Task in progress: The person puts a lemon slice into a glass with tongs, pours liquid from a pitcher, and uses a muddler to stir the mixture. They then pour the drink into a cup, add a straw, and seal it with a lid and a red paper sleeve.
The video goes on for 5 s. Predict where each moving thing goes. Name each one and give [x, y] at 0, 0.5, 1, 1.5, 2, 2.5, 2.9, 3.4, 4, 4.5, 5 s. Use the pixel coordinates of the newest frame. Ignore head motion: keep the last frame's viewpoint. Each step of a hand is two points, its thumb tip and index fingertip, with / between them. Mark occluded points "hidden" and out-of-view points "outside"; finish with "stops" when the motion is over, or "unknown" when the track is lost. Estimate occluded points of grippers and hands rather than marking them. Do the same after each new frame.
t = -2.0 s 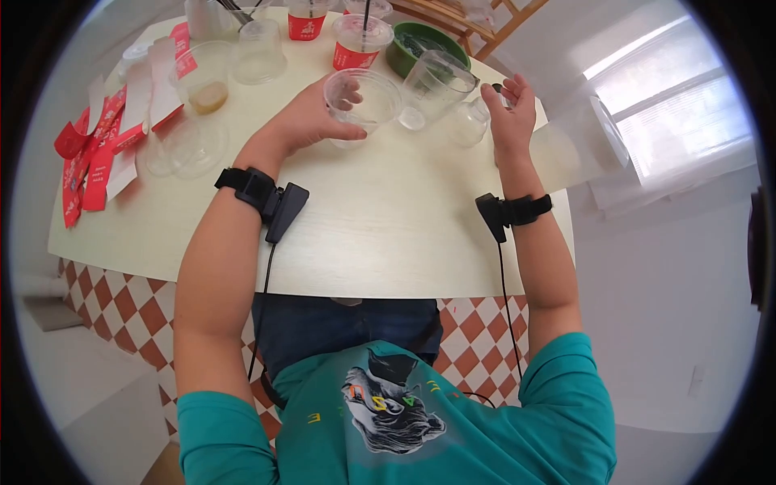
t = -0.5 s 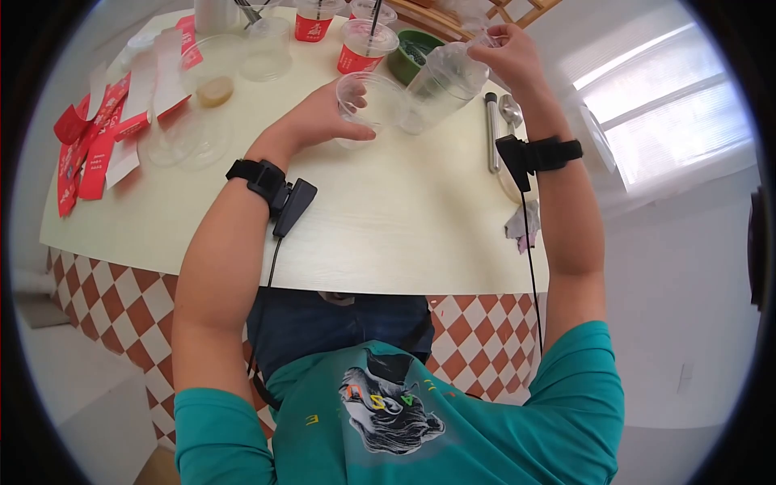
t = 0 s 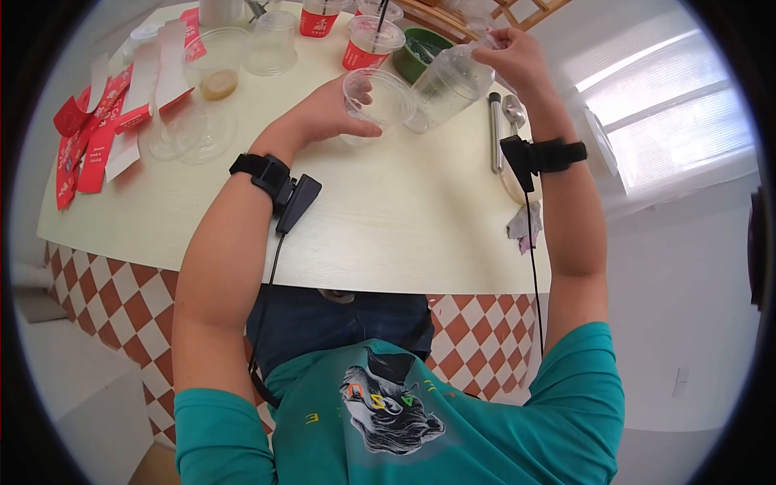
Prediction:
clear plastic shaker body: [435, 96] [435, 96] [435, 98] [464, 112] [477, 118] stops
clear domed shaker lid: [467, 65] [463, 70] [467, 65] [500, 83] [511, 91] stops
clear plastic cup lid: [207, 135] [207, 135] [207, 135] [207, 135] [207, 135] [207, 135] [221, 126] [283, 101] [381, 78] [376, 102] [375, 102]
left hand: [377, 133]/[370, 87] [374, 133]/[368, 89] [370, 134]/[366, 91] [371, 136]/[366, 92] [372, 137]/[368, 92] [346, 138]/[342, 84] [198, 160]/[208, 133] [204, 143]/[207, 142] [344, 53]/[336, 32] [357, 90]/[338, 77] [368, 100]/[343, 80]
right hand: [473, 53]/[488, 40] [466, 60]/[482, 44] [447, 76]/[496, 44] [466, 102]/[529, 78] [478, 107]/[547, 93] [366, 128]/[401, 59] [372, 125]/[405, 57] [371, 131]/[400, 62] [366, 133]/[415, 51] [362, 141]/[402, 59] [352, 133]/[386, 78]

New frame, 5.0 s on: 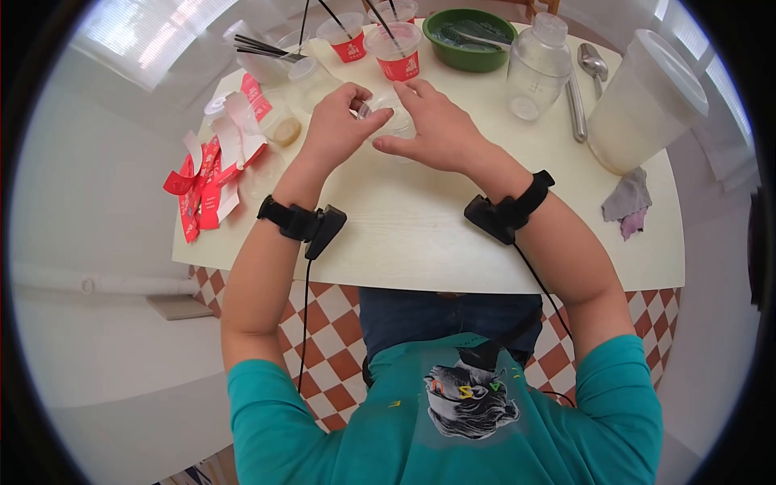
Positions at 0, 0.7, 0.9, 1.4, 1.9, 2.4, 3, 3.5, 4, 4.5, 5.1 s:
black straw: hidden [258, 45] [263, 51] [228, 28] [333, 58] [373, 85] [377, 97] [376, 97] [378, 94] [378, 91] [404, 84]
left hand: [389, 113]/[368, 101] [238, 44]/[231, 57] [240, 44]/[236, 55] [188, 20]/[186, 26] [267, 2]/[273, 5] [347, 33]/[346, 38] [349, 62]/[345, 64] [312, 51]/[319, 57] [285, 81]/[289, 82] [267, 85]/[266, 83] [229, 157]/[212, 152]

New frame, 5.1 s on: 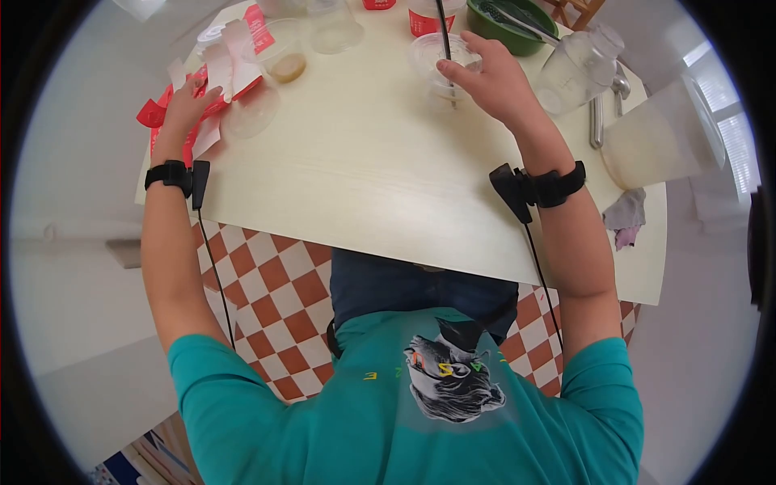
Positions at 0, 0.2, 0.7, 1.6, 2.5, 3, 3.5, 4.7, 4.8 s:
clear plastic cup: [440, 73] [446, 72] [448, 70] [491, 58] stops
black straw: [446, 42] [451, 43] [449, 34] outside stops
red and white paper sleeve: [218, 75] [214, 76] [220, 80] [529, 51] [560, 52] [560, 43] [529, 52] [519, 64] [520, 57]
left hand: [217, 87]/[198, 80] [226, 99]/[212, 90] [221, 116]/[215, 99] [433, 66]/[456, 32] outside/[486, 1] outside [532, 7]/outside [523, 29]/[517, 36] [519, 17]/[516, 23]
right hand: [438, 66]/[453, 41] [442, 63]/[464, 35] [442, 64]/[470, 32] [617, 15]/outside [637, 22]/[618, 10] [638, 23]/[606, 13] [541, 36]/[545, 40] [529, 46]/[546, 38] [531, 43]/[546, 28]

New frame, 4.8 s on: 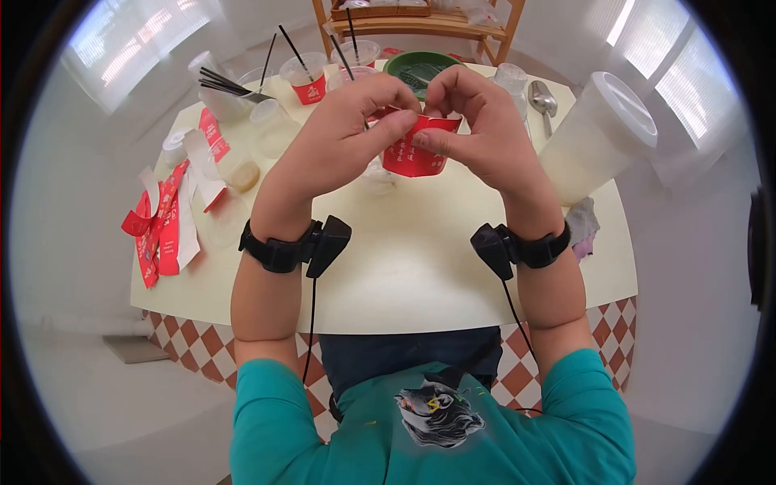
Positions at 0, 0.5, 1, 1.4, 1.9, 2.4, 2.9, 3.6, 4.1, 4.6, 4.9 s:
clear plastic cup: [380, 176] [380, 176] [380, 176] [374, 165] [371, 158] [394, 115] [355, 153] [353, 174] [351, 182] [319, 174] [297, 140]
clear plastic cup lid: hidden [379, 149] [379, 149] [373, 148] [369, 147] [410, 96] [365, 138] [354, 166] [349, 169] [319, 159] [297, 123]
black straw: [347, 69] [347, 69] [347, 69] [347, 69] [365, 126] [426, 63] [374, 97] [350, 132] [335, 140] [304, 134] [279, 97]
red and white paper sleeve: [416, 147] [431, 122] [418, 136] [360, 182] [306, 146] [335, 160] [338, 173] [346, 189] [352, 203] [322, 193] [298, 157]
left hand: [403, 115]/[405, 118] [291, 118]/[294, 110] [277, 124]/[274, 107] [376, 229]/[377, 127] [324, 172]/[293, 111] [348, 196]/[326, 124] [360, 204]/[340, 124] [366, 213]/[359, 141] [324, 202]/[328, 151] [248, 136]/[248, 126] [245, 134]/[243, 126]
right hand: [418, 135]/[430, 112] [437, 112]/[447, 95] [426, 124]/[430, 107] [366, 186]/[367, 175] [366, 191]/[372, 125] [385, 138]/[415, 83] [355, 180]/[370, 113] [344, 188]/[358, 142] [353, 186]/[361, 145] [332, 214]/[324, 185] [300, 183]/[290, 145]

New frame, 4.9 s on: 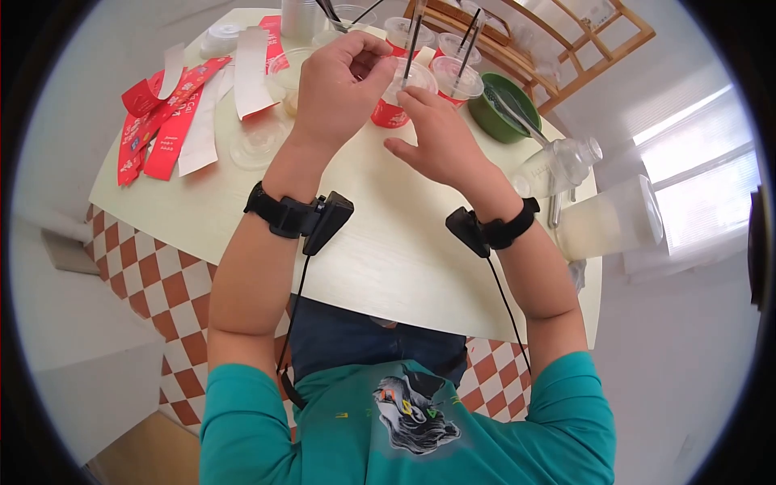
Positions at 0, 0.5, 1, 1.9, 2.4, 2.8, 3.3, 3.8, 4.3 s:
clear plastic cup: [399, 97] [401, 56] [396, 72] stops
clear plastic cup lid: [409, 82] [403, 50] stops
black straw: [412, 48] [404, 22] [418, 43] stops
red and white paper sleeve: [389, 114] hidden hidden [392, 88] stops
clear plastic cup: [455, 84] [455, 84] [450, 88] [451, 116] [467, 195] stops
clear plastic cup lid: [457, 78] [457, 78] [456, 78] [458, 105] [471, 189] [471, 184] stops
black straw: [468, 53] [468, 53] [469, 55] [470, 79] [494, 160] [514, 152] [489, 127] [399, 71] [283, 9]
red and white paper sleeve: [449, 99] [449, 99] [438, 102] [440, 132] [459, 212] [469, 221] stops
left hand: [392, 61]/[389, 52] [404, 71]/[401, 62] [414, 85]/[410, 79] [437, 132]/[429, 118] [489, 165]/[488, 151] [519, 138]/[516, 130] [498, 93]/[489, 83] [374, 33]/[370, 32] outside
right hand: [391, 141]/[400, 100] [372, 107]/[376, 80] [444, 95]/[474, 72] [458, 130]/[469, 109] [475, 207]/[485, 186] [475, 204]/[484, 173] [474, 203]/[486, 173] unknown

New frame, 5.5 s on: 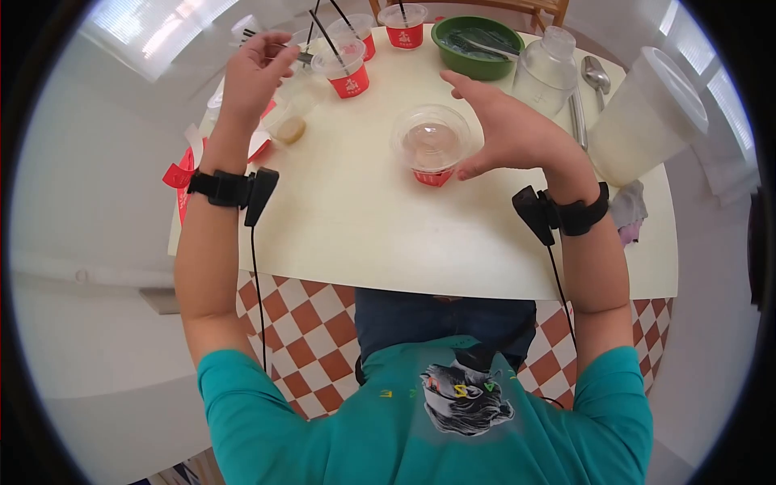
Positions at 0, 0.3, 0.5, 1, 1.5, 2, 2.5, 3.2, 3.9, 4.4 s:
clear plastic cup: [433, 147] [433, 147] [434, 145] [429, 145] [425, 144] [419, 145] [433, 95] [412, 77] [436, 88] [436, 88]
clear plastic cup lid: [433, 136] [432, 136] [428, 133] [426, 131] [417, 134] [284, 133] [286, 150] [289, 171] stops
red and white paper sleeve: [433, 176] [433, 178] [438, 174] [432, 174] [427, 175] [421, 177] [426, 167] [409, 160] [366, 143] [287, 115]
left hand: [299, 53]/[290, 42] [416, 175]/[420, 146] [407, 165]/[408, 147] [408, 157]/[406, 149] [396, 146]/[397, 141] [281, 155]/[277, 158] [308, 186]/[299, 167] [372, 179]/[372, 175] [331, 161]/[329, 156] [241, 145]/[237, 121]
right hand: [460, 165]/[445, 74] [448, 178]/[426, 84] [434, 173]/[422, 79] [427, 166]/[431, 68] [425, 163]/[434, 74] [428, 166]/[421, 97] [435, 127]/[444, 54] [416, 92]/[433, 43] [450, 118]/[470, 64] [424, 133]/[418, 119]

